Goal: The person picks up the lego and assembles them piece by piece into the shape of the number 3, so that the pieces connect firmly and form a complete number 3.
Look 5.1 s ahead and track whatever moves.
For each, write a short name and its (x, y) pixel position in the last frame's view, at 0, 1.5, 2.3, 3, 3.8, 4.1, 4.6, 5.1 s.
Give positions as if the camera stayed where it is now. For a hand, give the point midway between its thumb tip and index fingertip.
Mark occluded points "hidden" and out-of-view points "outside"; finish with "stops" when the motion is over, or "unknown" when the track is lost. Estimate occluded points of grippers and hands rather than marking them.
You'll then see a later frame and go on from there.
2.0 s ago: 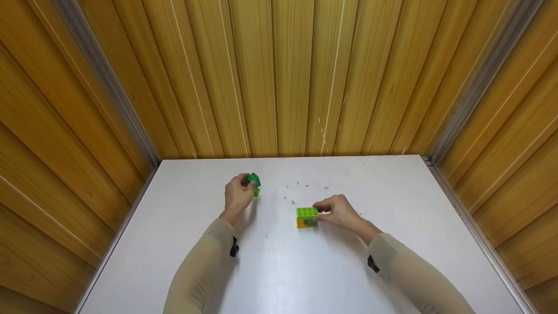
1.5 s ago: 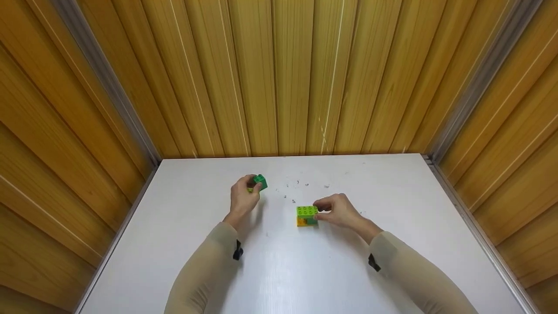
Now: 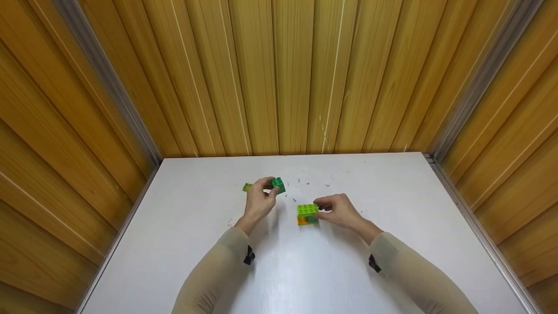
dark green lego block: (278, 185) (296, 192) (306, 197) (313, 200) stops
left hand: (282, 186) (300, 193) (311, 198) (318, 201) (318, 204) stops

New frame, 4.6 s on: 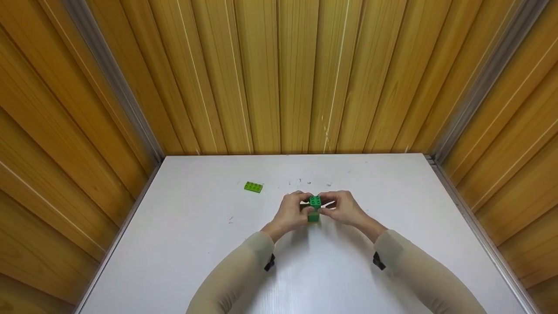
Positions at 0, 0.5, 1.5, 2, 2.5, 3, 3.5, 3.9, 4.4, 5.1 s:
left hand: (319, 206) (320, 206) (305, 197) (291, 193) (281, 189) (272, 189) (263, 189) (260, 188) stops

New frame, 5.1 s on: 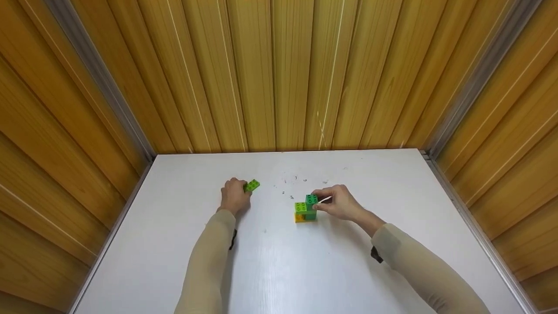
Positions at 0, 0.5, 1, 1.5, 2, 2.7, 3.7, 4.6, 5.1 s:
flat lime green lego plate: (252, 186) (253, 186) (256, 183) (263, 184) (272, 185) (283, 185) (297, 190) (310, 197) (309, 198)
left hand: (254, 190) (252, 190) (256, 188) (263, 188) (273, 188) (284, 189) (298, 193) (310, 201) (310, 202)

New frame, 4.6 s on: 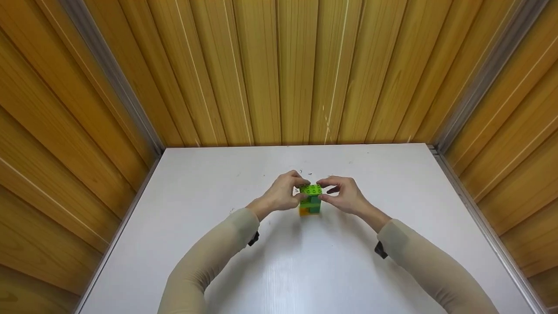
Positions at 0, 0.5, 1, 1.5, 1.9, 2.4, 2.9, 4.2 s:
dark green lego block: (315, 198) (315, 198) (315, 198) (313, 199) (313, 198) (312, 197) (309, 186) (308, 180)
flat lime green lego plate: (311, 189) (310, 191) (310, 191) (309, 189) (308, 187) (308, 186) (304, 177) (304, 174)
yellow and green lego stack: (310, 208) (310, 208) (310, 208) (308, 211) (308, 214) (307, 215) (305, 206) (306, 197)
left hand: (314, 194) (314, 195) (312, 194) (310, 193) (308, 194) (306, 195) (302, 186) (301, 182)

